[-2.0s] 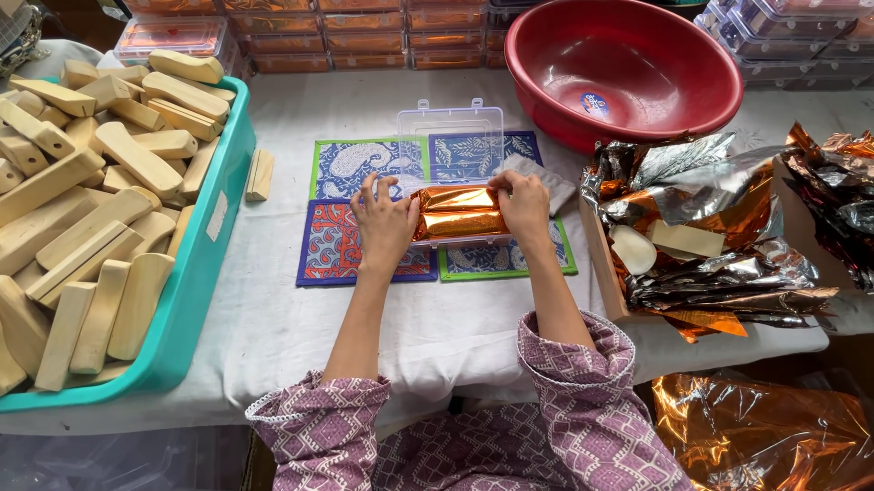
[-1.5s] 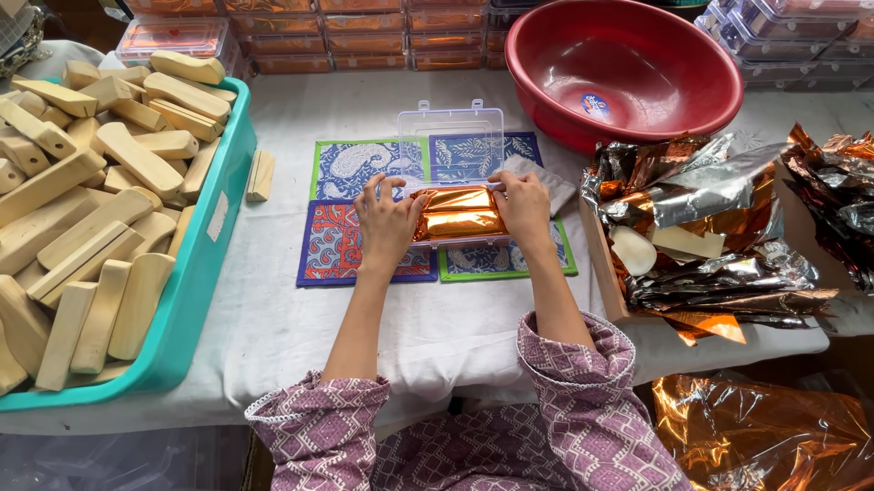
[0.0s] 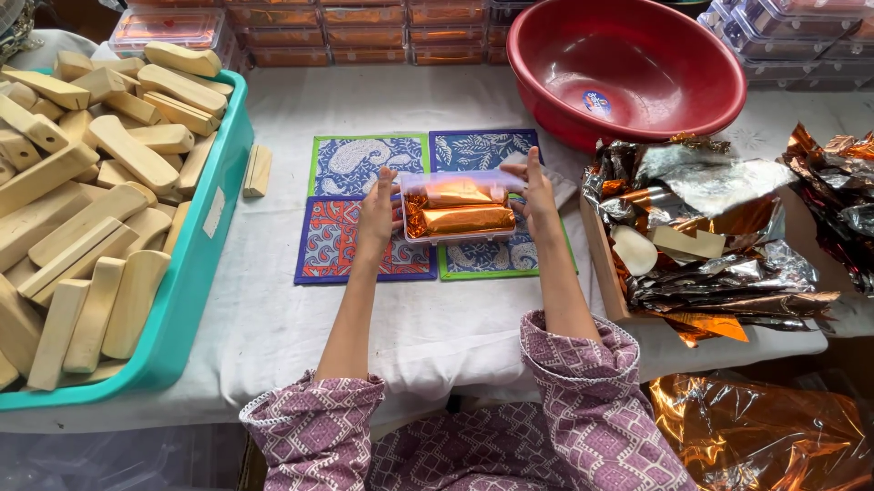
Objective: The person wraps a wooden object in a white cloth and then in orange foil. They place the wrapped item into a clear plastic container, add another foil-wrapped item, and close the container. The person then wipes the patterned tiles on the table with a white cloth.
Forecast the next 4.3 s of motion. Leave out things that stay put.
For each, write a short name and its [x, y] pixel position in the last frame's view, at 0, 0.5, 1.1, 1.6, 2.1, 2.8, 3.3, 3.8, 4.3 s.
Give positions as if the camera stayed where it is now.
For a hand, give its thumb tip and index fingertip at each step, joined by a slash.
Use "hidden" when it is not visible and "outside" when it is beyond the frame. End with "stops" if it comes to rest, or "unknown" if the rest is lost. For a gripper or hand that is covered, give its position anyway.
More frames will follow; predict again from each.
clear plastic container with orange foil contents: [457, 207] [457, 207] [457, 207] [457, 207] [456, 207] [455, 205] [471, 191] [472, 186] [450, 201]
left hand: [385, 172]/[394, 174] [417, 198]/[399, 174] [420, 203]/[405, 176] [418, 204]/[407, 179] [419, 204]/[409, 180] [413, 200]/[406, 181] [442, 220]/[443, 183] [447, 209]/[428, 170] [432, 192]/[417, 160]
right hand: [536, 150]/[502, 167] [491, 188]/[498, 166] [491, 190]/[488, 167] [491, 189]/[493, 165] [492, 190]/[490, 166] [484, 190]/[490, 160] [509, 174]/[505, 156] [538, 150]/[508, 173] [479, 172]/[469, 156]

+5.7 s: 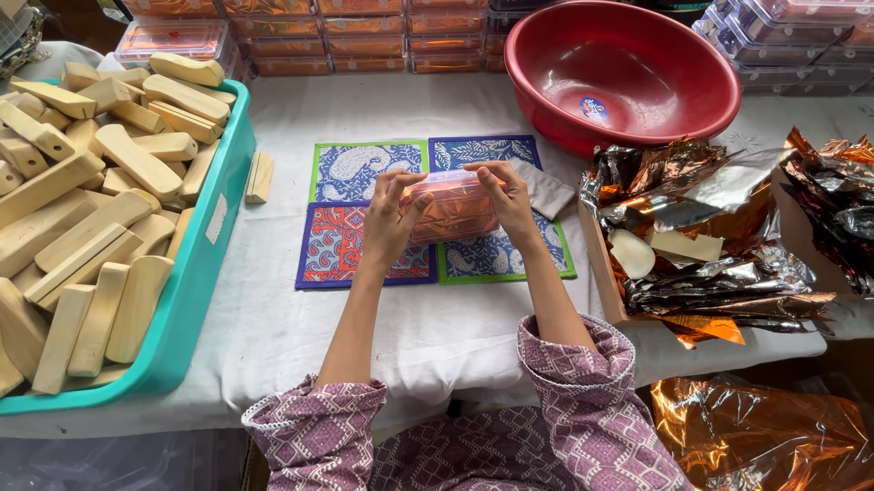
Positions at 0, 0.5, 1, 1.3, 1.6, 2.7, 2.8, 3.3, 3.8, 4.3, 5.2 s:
white cloth: [549, 190] [549, 190] [549, 190] [549, 190] [549, 190] [549, 190] [549, 190] [539, 185] [531, 182] [526, 179] [495, 166]
left hand: [432, 196]/[423, 176] [432, 196]/[422, 176] [432, 196]/[421, 176] [432, 196]/[421, 176] [432, 197]/[421, 175] [431, 197]/[422, 175] [432, 197]/[422, 176] [438, 208]/[408, 172] [451, 232]/[424, 208] [407, 186]/[399, 193] [406, 188]/[399, 197]
right hand: [481, 171]/[466, 170] [481, 171]/[466, 171] [480, 171]/[465, 172] [481, 170]/[465, 171] [481, 170]/[465, 171] [482, 165]/[466, 172] [483, 164]/[467, 172] [491, 167]/[491, 151] [493, 163]/[481, 181] [519, 199]/[518, 185] [522, 159]/[523, 141]

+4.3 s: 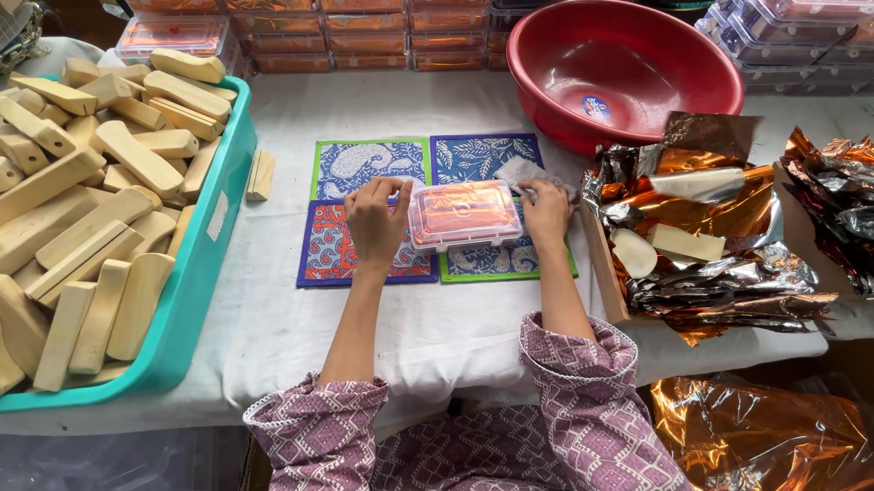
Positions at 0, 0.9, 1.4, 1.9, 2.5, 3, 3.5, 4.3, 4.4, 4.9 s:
clear plastic container with orange foil contents: [464, 214] [464, 214] [459, 214] [467, 210] [454, 211] [469, 206] [464, 208] [448, 194] stops
white cloth: [530, 177] [500, 164] [477, 183] [418, 195] [484, 182] [515, 164] [510, 170] [477, 173] [472, 174] [467, 172]
left hand: [412, 183]/[403, 190] [410, 185]/[403, 195] [417, 190]/[407, 196] [395, 191]/[387, 172] [431, 202]/[403, 196] [447, 208]/[419, 168] [436, 196]/[420, 163] [399, 188]/[398, 183] [397, 188]/[399, 184] [415, 189]/[406, 183]
right hand: [523, 197]/[522, 183] [527, 157]/[528, 139] [468, 196]/[473, 171] [406, 223]/[407, 201] [487, 176]/[492, 163] [533, 154]/[506, 166] [514, 162]/[508, 163] [464, 185]/[466, 162] [456, 191]/[458, 164] [442, 189]/[442, 163]

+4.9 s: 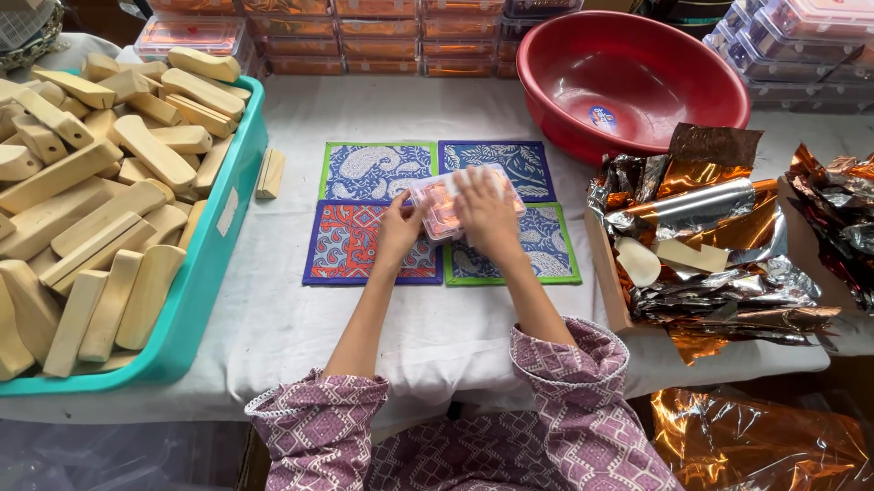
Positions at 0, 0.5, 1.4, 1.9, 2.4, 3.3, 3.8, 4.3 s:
clear plastic container with orange foil contents: [460, 202] [480, 206] [469, 194] [474, 189] [476, 174] [480, 220] [463, 208] [465, 201]
white cloth: [478, 181] [524, 194] [422, 204] [523, 185] [509, 207] [527, 171] [405, 209] [508, 182]
left hand: [426, 197]/[416, 190] [451, 218]/[431, 175] [407, 191]/[420, 198] [445, 205]/[424, 180] [429, 193]/[436, 183] [435, 191]/[450, 208] [402, 192]/[425, 191] [434, 198]/[435, 193]
right hand: [452, 197]/[453, 172] [541, 175]/[535, 167] [423, 221]/[417, 189] [526, 176]/[527, 167] [518, 166]/[489, 160] [533, 162]/[522, 179] [409, 225]/[409, 183] [511, 172]/[495, 171]

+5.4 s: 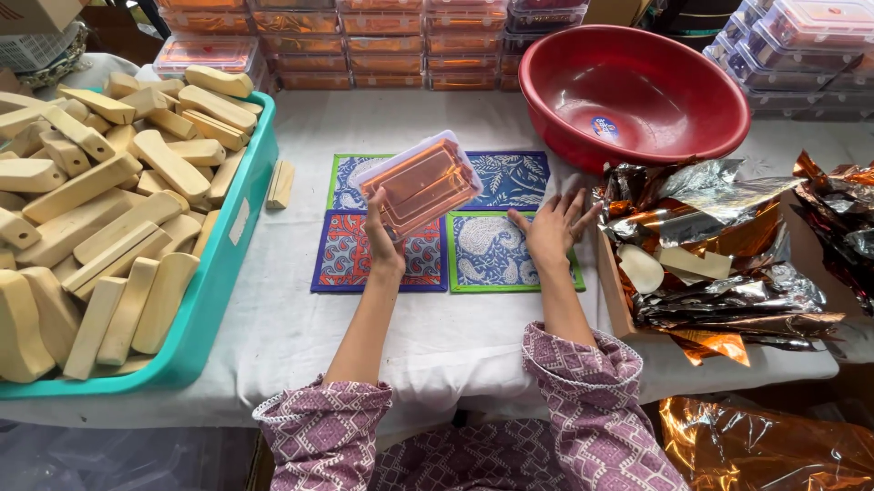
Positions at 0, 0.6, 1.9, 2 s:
clear plastic container with orange foil contents: [418, 184] [466, 199] [474, 184] [461, 184]
left hand: [380, 194]/[386, 184] [393, 191]/[407, 177] [431, 200]/[414, 184] [417, 195]/[403, 183]
right hand: [507, 209]/[560, 190] [496, 190]/[506, 169] [535, 179]/[521, 172] [524, 182]/[513, 174]

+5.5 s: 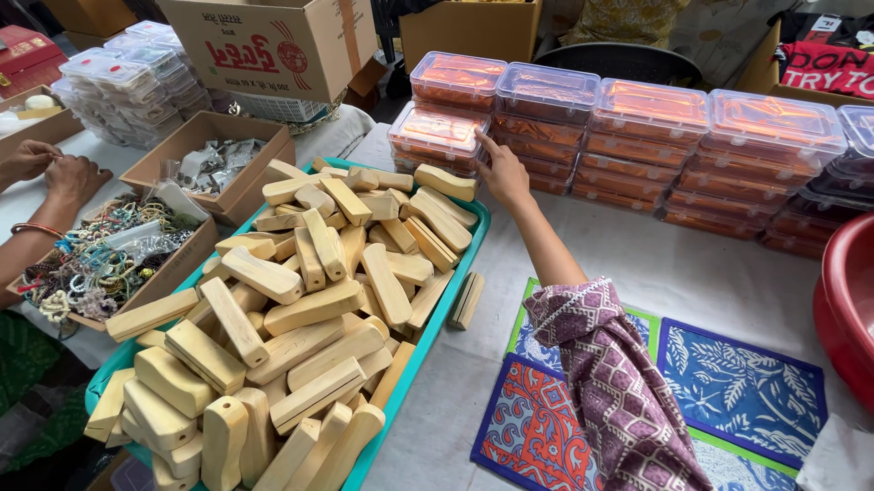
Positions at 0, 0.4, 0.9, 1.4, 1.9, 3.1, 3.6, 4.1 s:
white cloth: [844, 457] [844, 457] [844, 457] [844, 457] [717, 341] [672, 381] [674, 385] [667, 388]
right hand: [474, 165]/[479, 129] [526, 213]/[544, 179] [650, 317]/[669, 280] [710, 411]/[732, 387] [752, 440]/[748, 413] [755, 473]/[739, 461] [760, 473]/[741, 461] [752, 478]/[736, 467]

